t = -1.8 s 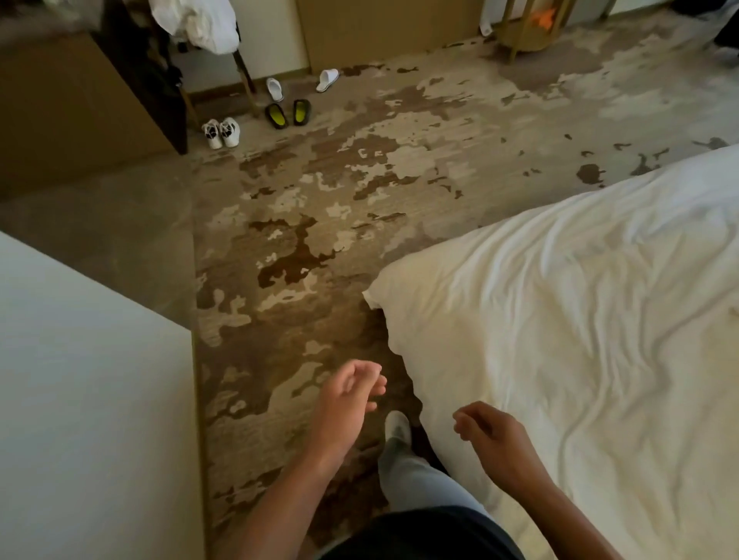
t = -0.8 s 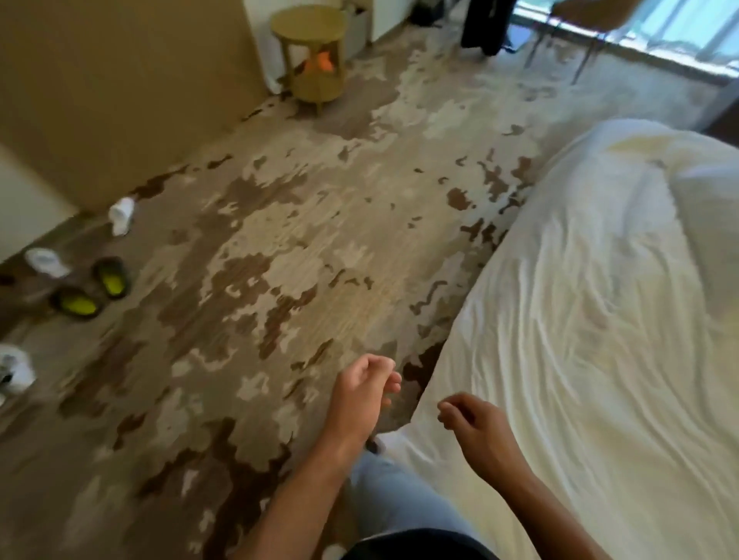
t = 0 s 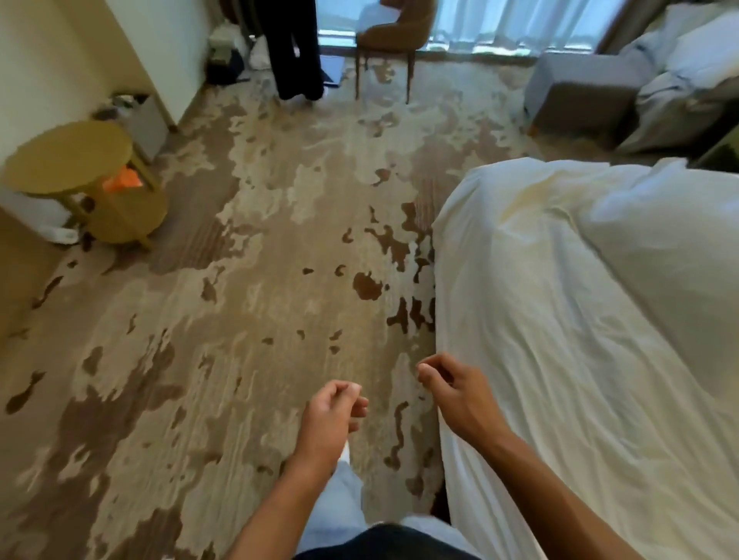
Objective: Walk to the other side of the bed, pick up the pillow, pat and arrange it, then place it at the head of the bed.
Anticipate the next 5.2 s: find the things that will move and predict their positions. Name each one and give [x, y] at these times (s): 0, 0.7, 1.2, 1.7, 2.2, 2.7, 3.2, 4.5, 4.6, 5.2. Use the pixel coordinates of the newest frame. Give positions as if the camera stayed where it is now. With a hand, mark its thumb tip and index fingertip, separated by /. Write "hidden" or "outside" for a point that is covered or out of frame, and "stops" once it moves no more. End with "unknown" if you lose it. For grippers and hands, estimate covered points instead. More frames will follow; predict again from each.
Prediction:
left hand: [354, 390]/[365, 397] [399, 112]/[404, 120] [482, 34]/[483, 39] [562, 19]/[560, 25] [655, 38]/[651, 42] outside outside outside outside outside
right hand: [420, 367]/[414, 374] [450, 120]/[444, 125] [503, 52]/[497, 54] [563, 57]/[559, 55] [675, 43]/[669, 43] [735, 92]/[733, 88] outside outside outside outside

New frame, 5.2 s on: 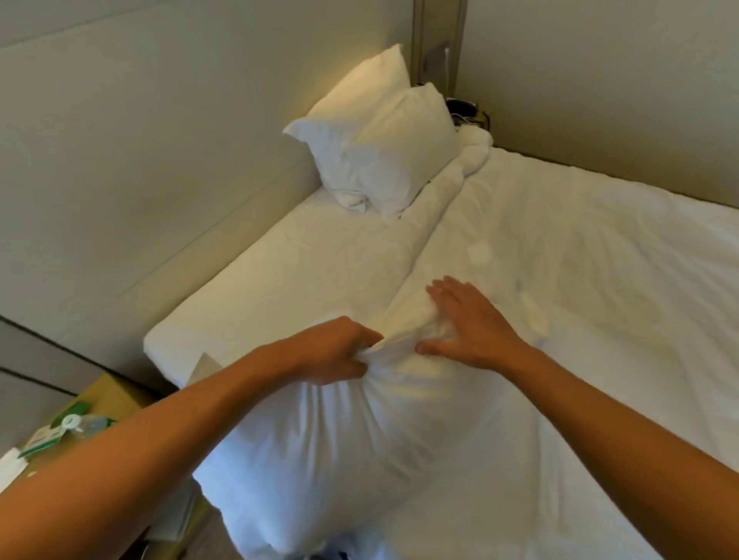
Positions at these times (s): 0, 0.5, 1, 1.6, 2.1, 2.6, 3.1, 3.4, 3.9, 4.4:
large white pillow with flanged edge: [369, 410] [337, 381] [379, 386] [399, 399] [431, 389] [427, 391] [439, 387] [435, 384] [426, 384] [294, 295]
left hand: [358, 368]/[380, 357] [295, 323]/[289, 321] [345, 314]/[338, 310] [350, 315]/[345, 321] [355, 279]/[357, 285] [360, 290]/[361, 300] [377, 305]/[382, 294] [369, 285]/[368, 296] [327, 269]/[336, 279] [165, 175]/[184, 187]
right hand: [418, 342]/[430, 289] [387, 313]/[407, 328] [422, 365]/[445, 381] [534, 414]/[541, 435] [599, 346]/[592, 363] [569, 368]/[563, 371] [581, 357]/[585, 376] [576, 363]/[574, 375] [546, 321]/[538, 338] [437, 151]/[435, 165]

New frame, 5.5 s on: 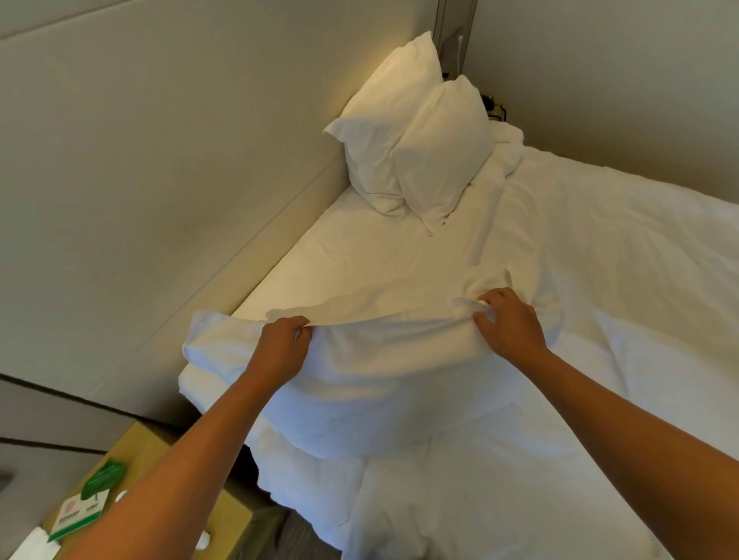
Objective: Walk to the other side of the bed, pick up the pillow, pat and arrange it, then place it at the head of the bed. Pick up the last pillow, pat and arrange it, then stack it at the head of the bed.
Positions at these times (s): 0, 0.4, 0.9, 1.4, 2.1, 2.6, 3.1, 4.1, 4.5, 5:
large white pillow with flanged edge: [387, 364] [395, 350] [383, 334] [341, 277] [308, 248] [314, 252] [274, 223] [264, 220] [298, 238] [298, 238]
left hand: [304, 328]/[311, 346] [310, 305]/[308, 321] [290, 266]/[291, 280] [229, 201]/[234, 224] [228, 216]/[235, 233] [230, 207]/[236, 222] [198, 182]/[204, 191] [289, 240]/[280, 235] [456, 278]/[447, 271] outside
right hand: [479, 312]/[484, 304] [466, 303]/[469, 303] [468, 241]/[462, 244] [427, 150]/[425, 154] [385, 160]/[386, 164] [358, 150]/[360, 155] [302, 135]/[303, 128] [334, 254]/[340, 233] [514, 333]/[531, 309] outside

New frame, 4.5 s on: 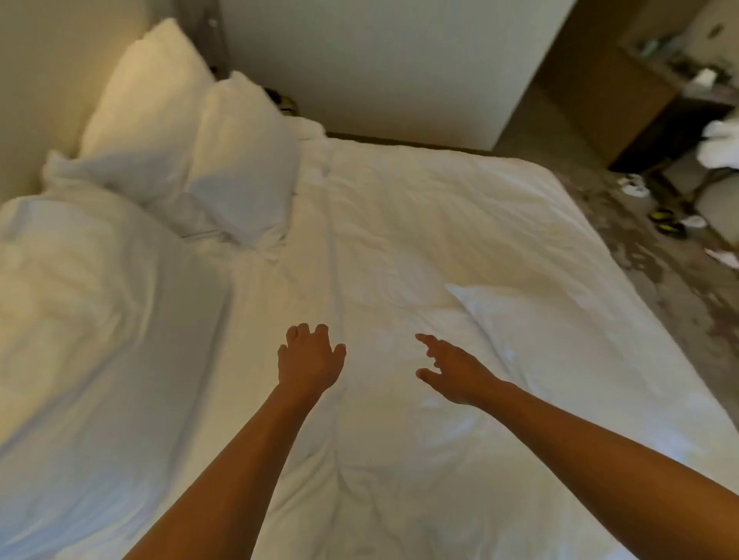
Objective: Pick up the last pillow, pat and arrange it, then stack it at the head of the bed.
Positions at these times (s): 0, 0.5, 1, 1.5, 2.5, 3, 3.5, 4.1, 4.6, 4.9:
smaller plain white pillow: [566, 364] [566, 364] [566, 371] [553, 383] [595, 458] [468, 466] [457, 513] [453, 491] [449, 487] [445, 475]
left hand: [340, 343]/[324, 333] [620, 339]/[596, 332] [602, 372]/[584, 345] [574, 379]/[558, 351] [541, 405]/[527, 340] [509, 489]/[459, 436] [476, 504]/[453, 491] [412, 464]/[403, 471] [378, 478]/[388, 502] [368, 473]/[372, 498]
right hand: [417, 371]/[419, 334] [643, 396]/[647, 379] [633, 377]/[636, 376] [613, 357]/[611, 359] [595, 396]/[606, 387] [544, 464]/[560, 427] [513, 484]/[526, 463] [518, 425]/[533, 428] [515, 413]/[520, 425] [514, 382]/[507, 385]

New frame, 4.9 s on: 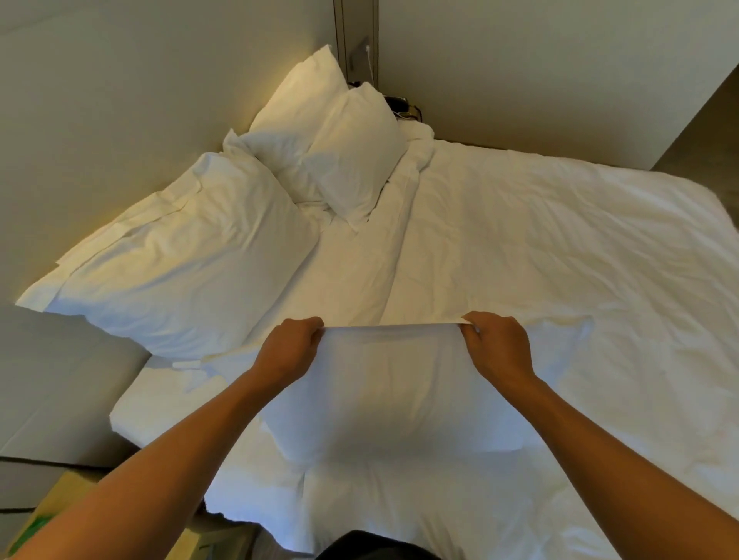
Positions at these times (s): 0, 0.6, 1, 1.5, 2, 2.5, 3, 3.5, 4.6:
smaller plain white pillow: [398, 390] [310, 324] [291, 377] [286, 380] [298, 379] [317, 358] [314, 355] [291, 309] [256, 255]
left hand: [316, 329]/[313, 346] [223, 301]/[229, 316] [217, 344]/[222, 357] [224, 348]/[227, 356] [224, 350]/[222, 367] [226, 340]/[225, 354] [223, 334]/[222, 350] [188, 293]/[194, 305] [181, 256]/[191, 269]
right hand: [467, 320]/[466, 327] [391, 257]/[387, 268] [353, 303]/[353, 315] [358, 306]/[363, 314] [360, 311]/[365, 320] [369, 286]/[379, 296] [370, 287]/[378, 296] [343, 224]/[351, 237] [293, 169]/[298, 174]

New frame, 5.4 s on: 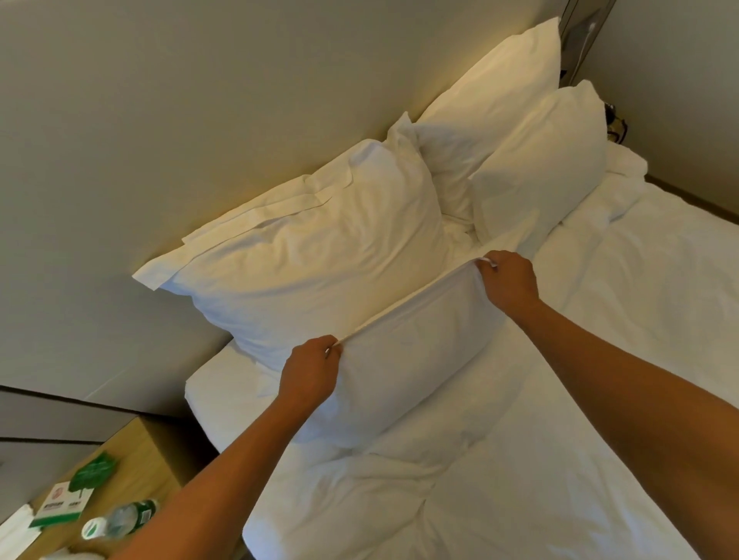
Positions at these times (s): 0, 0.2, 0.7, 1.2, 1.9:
smaller plain white pillow: [404, 346] [382, 326] [391, 318] [375, 301] [369, 306]
left hand: [335, 342]/[340, 355] [310, 306]/[313, 322] [359, 330]/[349, 299] [349, 351]/[359, 313] [335, 357]/[345, 318]
right hand: [484, 259]/[485, 270] [452, 226]/[458, 243] [430, 322]/[465, 305] [383, 304]/[428, 293] [393, 327]/[413, 312]

